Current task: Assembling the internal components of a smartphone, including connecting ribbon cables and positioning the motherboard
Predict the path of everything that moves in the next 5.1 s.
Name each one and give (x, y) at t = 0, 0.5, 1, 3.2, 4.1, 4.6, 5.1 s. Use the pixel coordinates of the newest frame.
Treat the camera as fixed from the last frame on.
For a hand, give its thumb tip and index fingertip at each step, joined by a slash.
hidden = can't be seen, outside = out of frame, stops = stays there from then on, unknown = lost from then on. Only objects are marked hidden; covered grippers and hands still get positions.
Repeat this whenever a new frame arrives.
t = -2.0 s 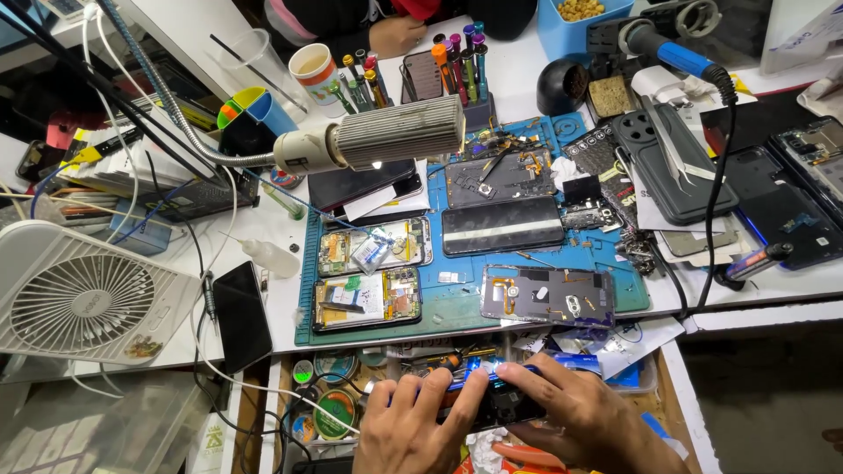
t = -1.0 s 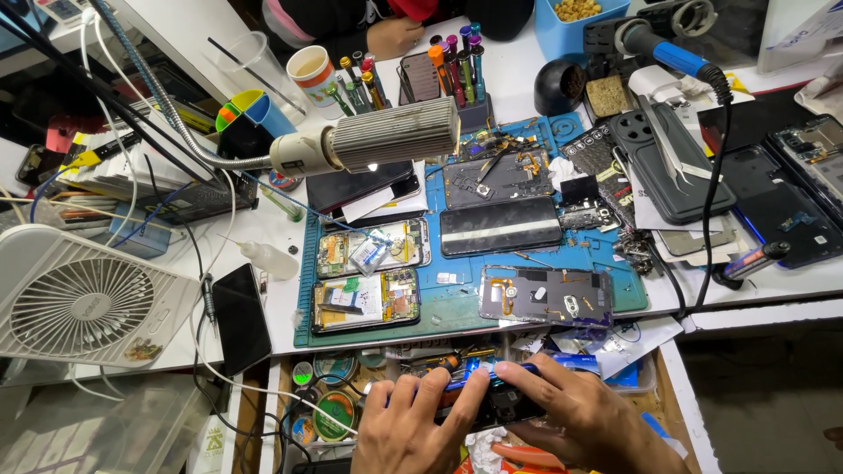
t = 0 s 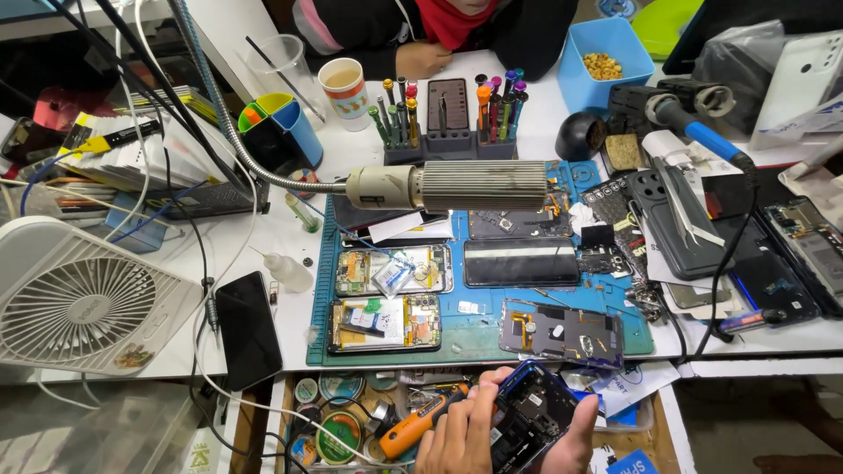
blue smartphone with exposed internals: (527, 419) (516, 415) (519, 410) (514, 414) (518, 436) (508, 435) (516, 436)
left hand: (492, 402)/(491, 383) (476, 430)/(478, 405) (484, 438)/(476, 411) (462, 431)/(454, 407) (451, 302)/(450, 311) (468, 310)/(457, 304) (468, 381)/(468, 363)

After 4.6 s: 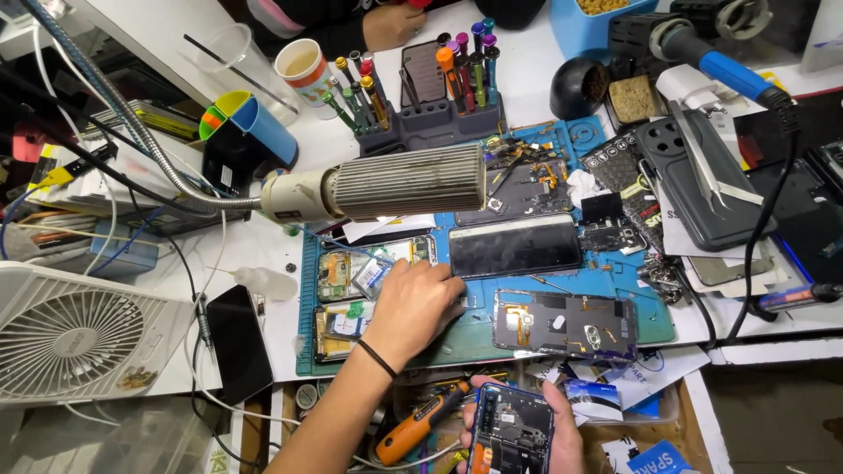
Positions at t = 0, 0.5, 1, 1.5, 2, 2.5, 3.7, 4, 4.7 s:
blue smartphone with exposed internals: (511, 440) (516, 445) (522, 443) (521, 441) (520, 441) (525, 440) stops
left hand: (461, 304)/(447, 299) (447, 396)/(448, 374) (494, 453)/(485, 415) (499, 453)/(487, 419) (498, 453)/(483, 410) (526, 472)/(485, 415) (514, 462)/(490, 413) stops
right hand: (545, 377)/(471, 383) (553, 377)/(478, 377) (564, 376)/(492, 367) (563, 377)/(491, 366) (564, 380)/(495, 360) (569, 378)/(496, 358) (571, 379)/(498, 355) (571, 380)/(499, 365) (576, 378)/(500, 356)

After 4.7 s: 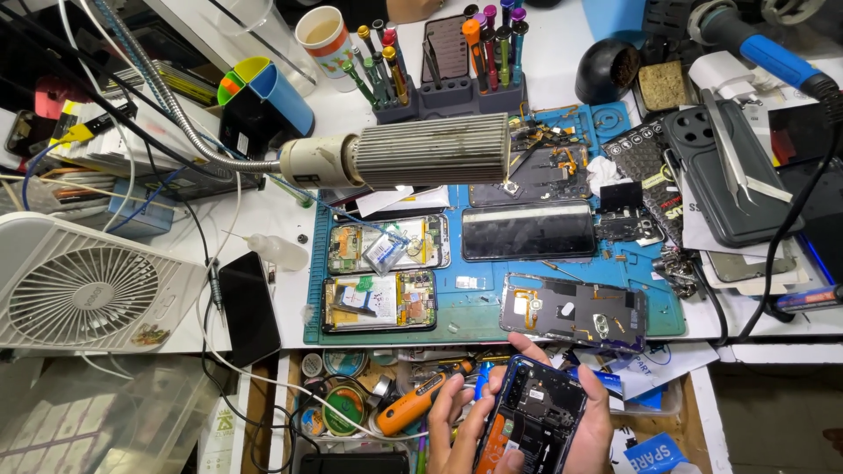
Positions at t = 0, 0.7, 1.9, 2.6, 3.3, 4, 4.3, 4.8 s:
left hand: (516, 440)/(498, 393) (455, 446)/(432, 396) (447, 274)/(435, 268) (427, 277)/(434, 285) (471, 303)/(458, 307) (447, 312)/(445, 299) (428, 374)/(430, 354) (455, 315)/(453, 325)
right hand: (583, 364)/(508, 338) (574, 368)/(501, 347) (565, 360)/(491, 351) (562, 361)/(492, 351) (563, 362)/(494, 350) (561, 361)/(492, 353) (582, 355)/(513, 337) (574, 363)/(502, 347)

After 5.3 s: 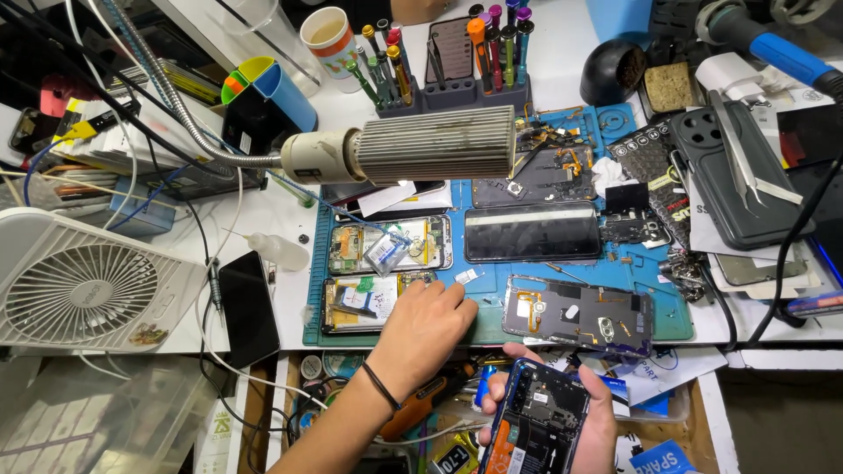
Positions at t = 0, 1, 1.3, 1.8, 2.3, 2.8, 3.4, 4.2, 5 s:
left hand: (453, 314)/(457, 321) (466, 308)/(467, 317) (453, 318)/(449, 326) (449, 406)/(450, 411) (467, 414)/(464, 421) (490, 398)/(483, 408) (494, 391)/(491, 401) (484, 364)/(485, 380) (481, 360)/(484, 351)
right hand: (582, 365)/(506, 349) (572, 363)/(502, 350) (580, 362)/(508, 347) (581, 362)/(511, 344) (578, 359)/(509, 340) (581, 378)/(514, 344) (586, 389)/(523, 346) (571, 375)/(484, 360) (577, 376)/(488, 357)

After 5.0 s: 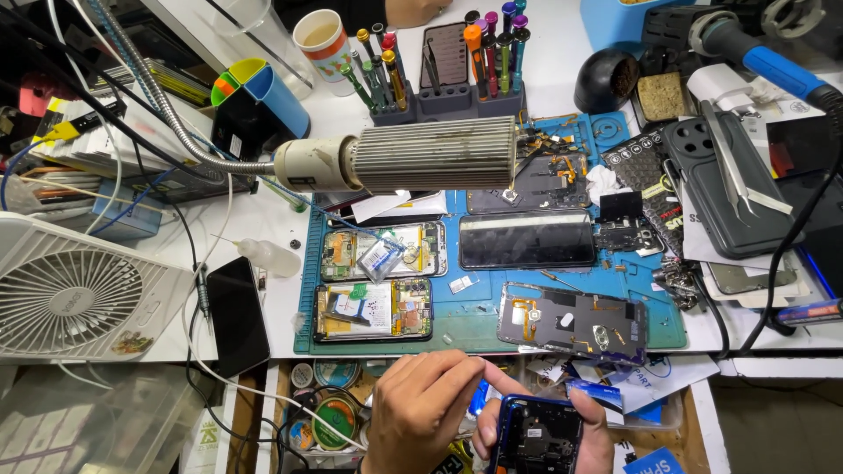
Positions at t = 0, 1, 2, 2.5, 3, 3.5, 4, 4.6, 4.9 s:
tiny phone side button: hidden (501, 387) (500, 388) (484, 394) (503, 398) (503, 391) (504, 391) hidden hidden
left hand: (477, 372)/(479, 363) (496, 387)/(501, 381) (491, 394)/(495, 384) (479, 397)/(480, 396) (497, 402)/(499, 390) (493, 392)/(498, 388) (494, 392)/(498, 394) (505, 403)/(502, 406) (510, 413)/(507, 414)
right hand: (573, 387)/(482, 366) (592, 372)/(519, 333) (601, 382)/(526, 335) (596, 371)/(522, 330) (597, 381)/(524, 336) (601, 385)/(524, 337) (602, 386)/(529, 335) (606, 404)/(537, 338) (604, 411)/(538, 341)

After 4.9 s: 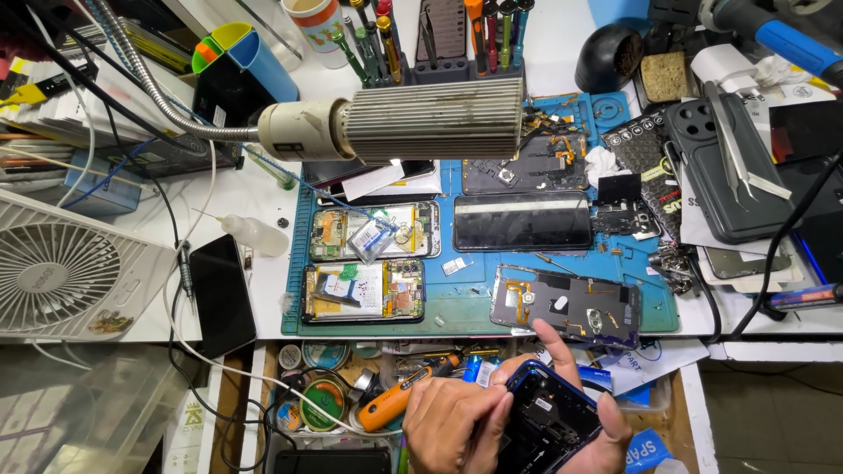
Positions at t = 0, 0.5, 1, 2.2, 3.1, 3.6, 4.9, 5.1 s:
tiny phone side button: hidden hidden hidden (493, 381) (476, 386) (418, 394) (448, 356) (447, 352)
left hand: (509, 396)/(505, 397) (506, 391)/(500, 400) (499, 391)/(498, 392) (483, 383)/(491, 379) (473, 392)/(473, 394) (416, 393)/(408, 407) (437, 372)/(438, 349) (437, 367)/(439, 347)
right hand: (604, 394)/(536, 324) (604, 400)/(535, 324) (597, 389)/(528, 322) (600, 373)/(526, 319) (591, 358)/(515, 316) stops

